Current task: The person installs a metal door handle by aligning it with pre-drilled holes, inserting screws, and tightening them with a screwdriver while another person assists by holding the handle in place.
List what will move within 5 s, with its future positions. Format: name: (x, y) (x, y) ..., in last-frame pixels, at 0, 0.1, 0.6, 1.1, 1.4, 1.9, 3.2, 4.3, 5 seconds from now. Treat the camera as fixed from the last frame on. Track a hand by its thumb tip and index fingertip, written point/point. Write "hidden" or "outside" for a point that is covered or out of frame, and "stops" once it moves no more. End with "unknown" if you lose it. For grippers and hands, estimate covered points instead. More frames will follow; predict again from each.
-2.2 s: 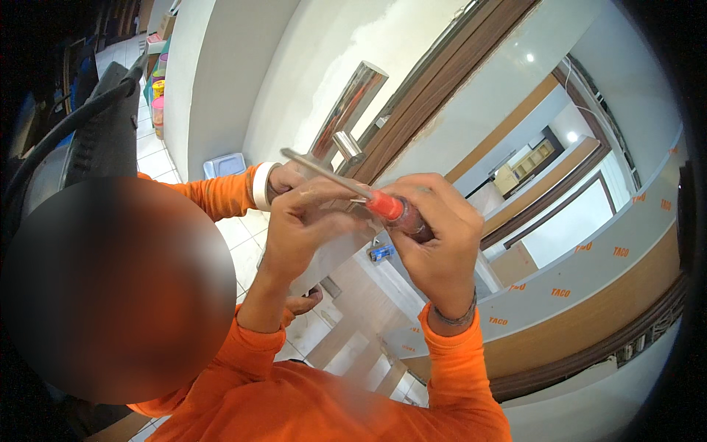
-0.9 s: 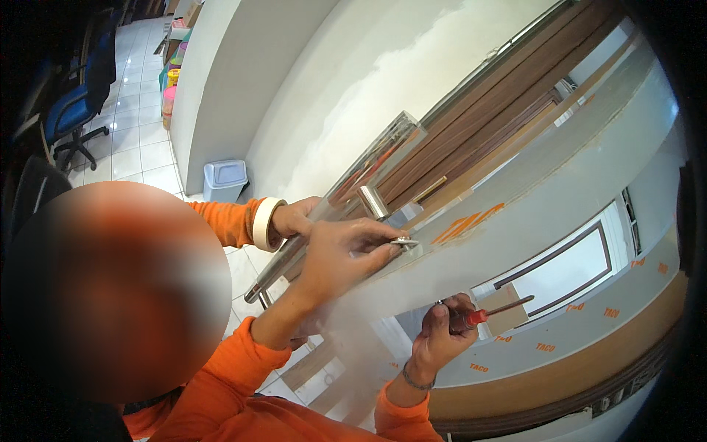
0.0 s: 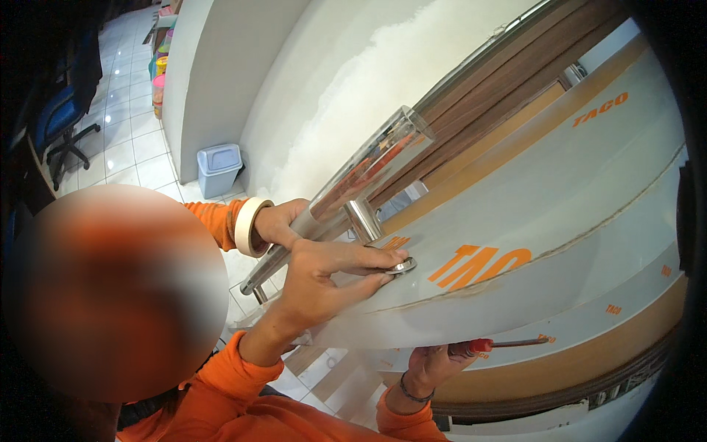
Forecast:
red-handled screwdriver: (486, 346) (484, 345) (476, 313) (477, 313) (475, 314) (471, 311) (445, 340) (459, 339) (476, 336)
round metal washer: (401, 266) (401, 270) (397, 264) (398, 255) (395, 252) (394, 249) hidden hidden hidden
screw with brass sleeve: hidden hidden hidden hidden hidden hidden (411, 277) (423, 289) (438, 279)
left hand: (379, 277)/(395, 255) (374, 283)/(393, 260) (358, 309)/(383, 262) (348, 260)/(359, 234) (361, 259)/(358, 239) (361, 249)/(354, 236) (406, 296)/(431, 293) (397, 287)/(419, 286) (415, 296)/(437, 290)
right hand: (433, 330)/(471, 322) (431, 332)/(470, 323) (429, 319)/(446, 305) (428, 315)/(444, 308) (428, 313)/(443, 306) (419, 312)/(438, 303) (447, 364)/(468, 354) (466, 363)/(485, 357) (481, 355)/(499, 349)

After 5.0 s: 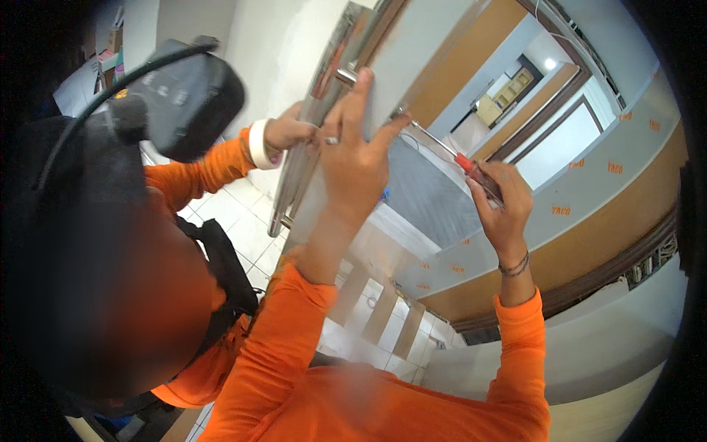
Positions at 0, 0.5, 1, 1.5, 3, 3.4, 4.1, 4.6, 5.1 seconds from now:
red-handled screwdriver: (461, 160) (454, 169) (456, 163) (452, 168) (445, 168) (443, 169) (447, 168) (434, 171) (438, 165)
screw with brass sleeve: (402, 115) (406, 125) (403, 123) (403, 127) (387, 132) (387, 128) (391, 129) (386, 129) (380, 124)
left hand: (390, 131)/(404, 120) (383, 169)/(390, 163) (394, 164)/(401, 139) (400, 165)/(398, 142) (389, 167)/(384, 140) (390, 165)/(387, 137) (395, 166)/(386, 137) (392, 165)/(385, 138) (383, 163)/(377, 134)
right hand: (475, 179)/(485, 164) (461, 189)/(466, 174) (468, 185)/(479, 170) (460, 195)/(468, 176) (457, 191)/(470, 173) (454, 195)/(462, 175) (459, 189)/(470, 167) (446, 202)/(441, 188) (452, 185)/(456, 168)

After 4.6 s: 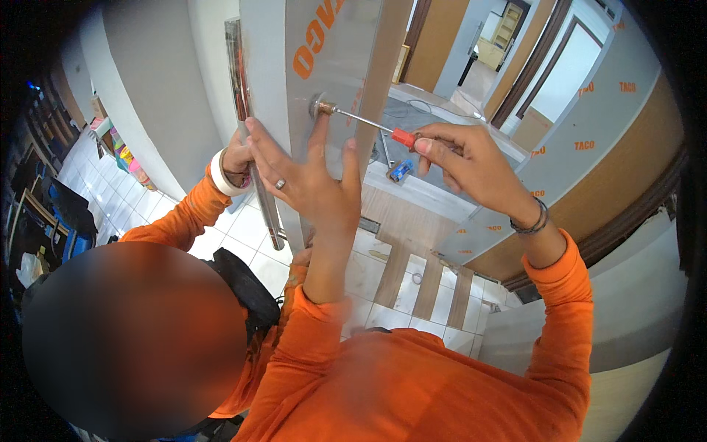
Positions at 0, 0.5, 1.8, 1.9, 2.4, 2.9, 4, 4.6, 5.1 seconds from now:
red-handled screwdriver: (398, 135) (390, 127) (397, 127) (398, 126) (403, 125) (409, 125) (438, 218) (461, 243) (454, 182)
screw with brass sleeve: (327, 107) (316, 106) (325, 106) (327, 105) (326, 101) (336, 103) (303, 93) hidden hidden
left hand: (348, 143)/(325, 118) (338, 145)/(315, 118) (345, 141)/(323, 117) (346, 139)/(325, 116) (344, 136)/(324, 110) (354, 141)/(336, 116) (348, 192)/(332, 173) (338, 332)/(333, 337) (382, 203)/(377, 209)
right hand: (420, 167)/(415, 151) (413, 147)/(416, 123) (423, 147)/(418, 113) (421, 153)/(428, 121) (422, 150)/(427, 134) (431, 142)/(434, 113) (442, 225)/(445, 222) (464, 242)/(463, 248) (452, 184)/(456, 183)

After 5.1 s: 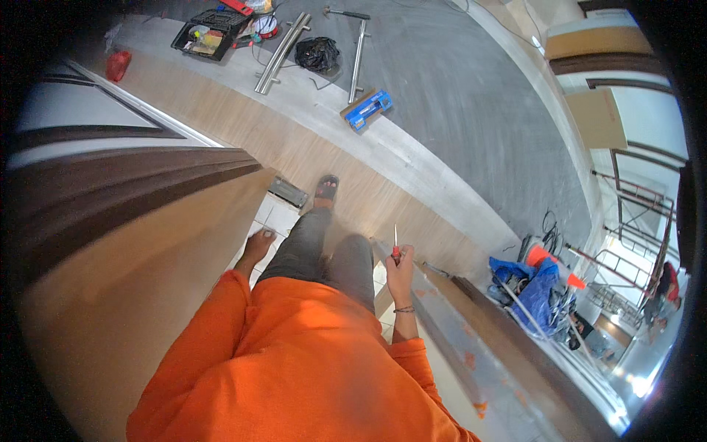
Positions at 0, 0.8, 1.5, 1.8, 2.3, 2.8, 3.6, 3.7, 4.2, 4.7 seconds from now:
red-handled screwdriver: (395, 251) (338, 68) (322, 46) (322, 45) (335, 45) (328, 47) (327, 58) (326, 62) (333, 63) (329, 55)
left hand: (276, 235)/(272, 234) (295, 90)/(294, 92) (308, 51)/(309, 50) (313, 58)/(312, 56) (329, 57)/(330, 54) (321, 54)/(320, 56) (314, 49)/(315, 53) (312, 50)/(313, 53) (310, 50)/(311, 52) (315, 53)/(318, 56)
right hand: (389, 256)/(399, 252) (330, 66)/(330, 68) (323, 49)/(321, 45) (322, 47)/(323, 46) (332, 47)/(337, 47) (325, 50)/(328, 52) (323, 61)/(323, 64) (322, 67)/(323, 70) (328, 69)/(329, 67) (323, 55)/(322, 50)

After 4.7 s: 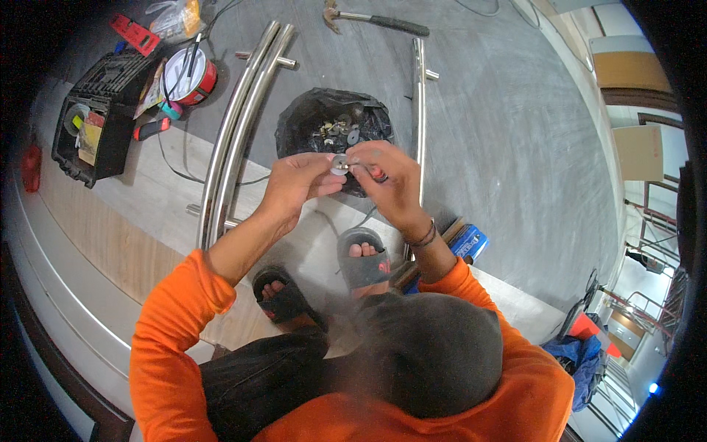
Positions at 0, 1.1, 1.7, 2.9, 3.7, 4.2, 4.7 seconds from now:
red-handled screwdriver: (376, 172) (355, 163) (336, 198) (348, 198) (492, 374) (564, 339) (589, 342)
black plastic bag of hardware: (335, 130) (335, 130) (316, 152) (281, 193) (290, 186) stops
round gray washer: (338, 168) hidden hidden hidden outside outside hidden
left hand: (328, 157)/(336, 159) (323, 250)/(321, 245) (324, 254)/(319, 245) (278, 277)/(278, 271) outside outside unknown
right hand: (356, 171)/(353, 157) (341, 176)/(342, 141) (333, 202)/(326, 191) (333, 194)/(337, 191) (481, 380)/(476, 381) (551, 350)/(545, 344) (580, 359)/(578, 348)

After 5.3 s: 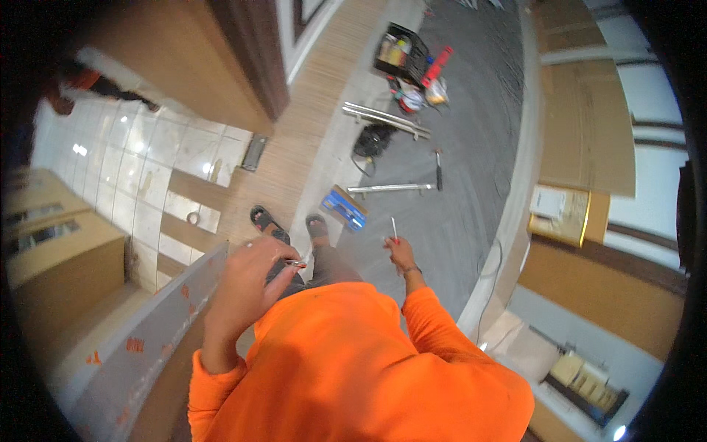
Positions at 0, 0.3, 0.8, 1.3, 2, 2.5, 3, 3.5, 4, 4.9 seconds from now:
red-handled screwdriver: (395, 240) (394, 229) (307, 155) (253, 144) (196, 135) (253, 113) (311, 196) (368, 273) (409, 325) (400, 267)
round gray washer: (294, 264) (252, 302) (244, 310) (237, 316) hidden hidden hidden (205, 282) (222, 229) (278, 113)
left hand: (294, 270)/(292, 262) (256, 301)/(252, 300) (257, 324)/(260, 324) (234, 313)/(241, 313) (278, 271)/(278, 272) (233, 298)/(237, 297) (226, 324)/(228, 321) (207, 281)/(206, 277) (262, 273)/(263, 271) (280, 113)/(279, 116)
right hand: (387, 240)/(386, 242) (383, 232)/(385, 235) (300, 164)/(305, 165) (284, 151)/(291, 153) (187, 140)/(197, 144) (247, 115)/(253, 123) (312, 232)/(311, 231) (363, 286)/(358, 286) (413, 317)/(407, 317) (398, 261)/(392, 260)

